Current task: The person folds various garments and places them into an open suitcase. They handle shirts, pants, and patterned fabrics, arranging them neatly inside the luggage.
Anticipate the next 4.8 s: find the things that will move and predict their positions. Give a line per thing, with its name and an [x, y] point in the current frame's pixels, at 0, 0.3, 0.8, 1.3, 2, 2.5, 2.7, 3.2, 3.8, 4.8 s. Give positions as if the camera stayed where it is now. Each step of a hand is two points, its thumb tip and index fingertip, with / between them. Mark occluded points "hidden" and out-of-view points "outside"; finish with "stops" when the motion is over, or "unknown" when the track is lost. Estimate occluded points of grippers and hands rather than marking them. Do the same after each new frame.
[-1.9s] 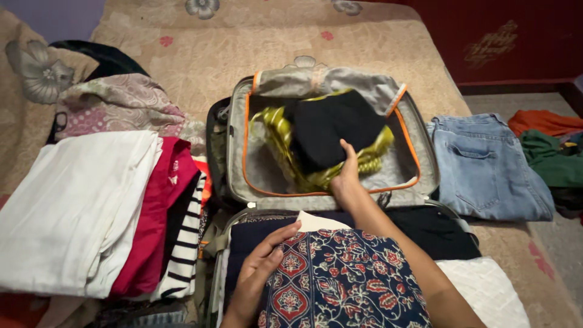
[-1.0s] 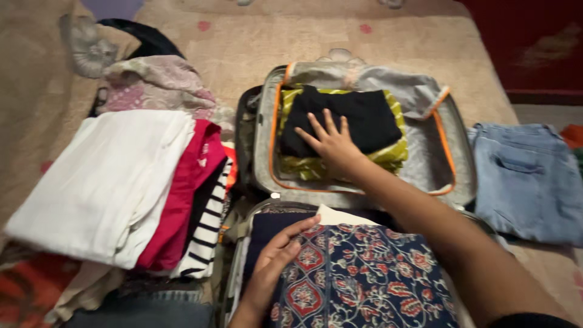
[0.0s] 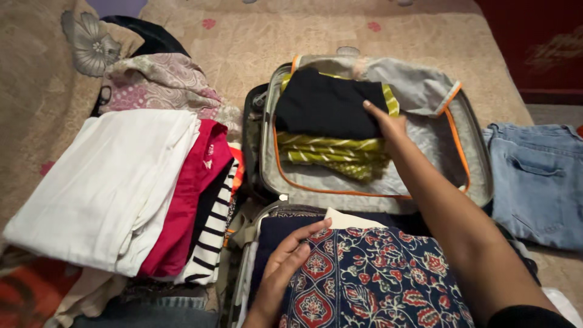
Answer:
folded black and olive-green clothes stack: [335, 123] [333, 119] [332, 119] [354, 135] stops
navy patterned fabric with red medallion border: [373, 281] [370, 277] [370, 290] outside outside outside outside outside outside [370, 154]
folded turquoise garment: hidden hidden hidden hidden hidden outside outside outside [426, 263] [383, 253]
left hand: [305, 244]/[322, 226] [303, 246]/[322, 226] [301, 244]/[320, 224] [316, 233]/[318, 221] [349, 291]/[342, 281] [305, 281]/[312, 241] [287, 262]/[327, 242] [324, 260]/[312, 234] outside/[367, 284] [211, 250]/[280, 212]
right hand: [367, 103]/[388, 110] [363, 102]/[403, 89] [293, 134]/[291, 97] outside outside outside outside outside/[557, 297] outside [449, 119]/[421, 111]

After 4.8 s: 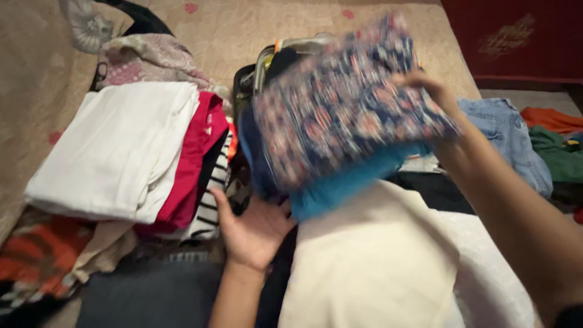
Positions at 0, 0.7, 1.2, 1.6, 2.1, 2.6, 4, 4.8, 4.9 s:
navy patterned fabric with red medallion border: [342, 109] [319, 66] [319, 69] [325, 65] stops
folded turquoise garment: [351, 182] [310, 101] [316, 105] stops
cream garment: [373, 264] [373, 264] [373, 264] [378, 277] [404, 201] [377, 269] [325, 138] stops
left hand: [211, 189]/[268, 159] [227, 188]/[266, 167] [227, 190]/[264, 167] [326, 214]/[299, 171] [359, 260]/[340, 196] [311, 202]/[327, 207] [267, 194]/[276, 182] stops
right hand: [403, 80]/[383, 76] [358, 74]/[384, 66] [288, 86]/[299, 57] [361, 221]/[353, 150] [417, 148]/[417, 116] outside [322, 154]/[321, 137] [290, 137]/[295, 133] [295, 135]/[300, 121]

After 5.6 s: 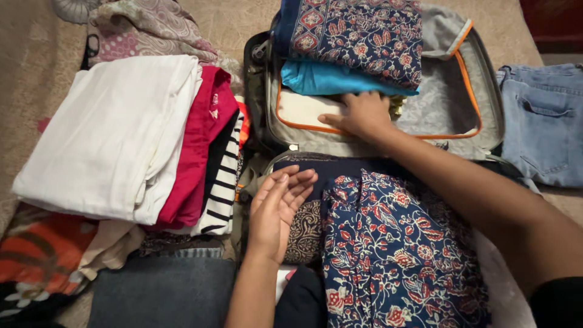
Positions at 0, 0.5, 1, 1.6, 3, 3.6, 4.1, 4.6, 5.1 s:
cream garment: [328, 113] [354, 111] [353, 120] stops
navy floral vine-print garment: [401, 252] [401, 252] [401, 252] outside outside outside outside outside outside
navy garment with small flower motifs: hidden hidden hidden hidden outside outside outside [373, 299] [373, 299]
left hand: [284, 177]/[298, 169] [285, 179]/[298, 171] [287, 175]/[300, 167] outside/[367, 290] outside outside outside outside outside
right hand: [326, 124]/[347, 102] [294, 131]/[286, 124] [355, 144]/[343, 136] outside outside outside outside outside outside/[527, 270]

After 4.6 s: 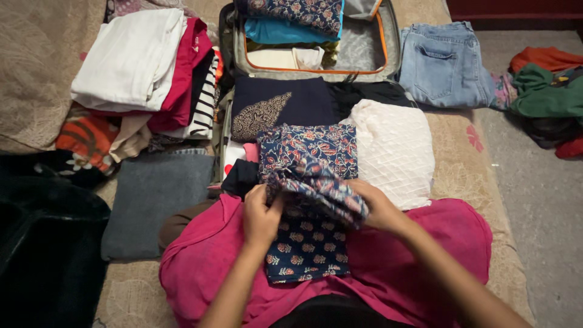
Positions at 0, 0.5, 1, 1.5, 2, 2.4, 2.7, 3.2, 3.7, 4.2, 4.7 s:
navy floral vine-print garment: [312, 173] [301, 151] [310, 138] [295, 124] [307, 17] [282, 65] [276, 56] [277, 65] [290, 66] [274, 62] [279, 68]
left hand: [284, 192]/[279, 191] [298, 199]/[308, 163] [303, 186]/[247, 164] [268, 116]/[286, 115] [284, 116]/[282, 111] [279, 116]/[279, 112] [279, 119]/[281, 115] [280, 118]/[281, 115] [280, 118]/[281, 116] [275, 120]/[279, 118] [281, 119]/[283, 117]
right hand: [347, 220]/[339, 186] [320, 152]/[357, 112] [331, 173]/[319, 138] [345, 136]/[332, 111] [310, 33]/[317, 20] [291, 59]/[298, 67] [284, 81]/[272, 48] [287, 82]/[272, 59] [255, 63]/[251, 59] [263, 80]/[255, 46] [308, 80]/[285, 42]

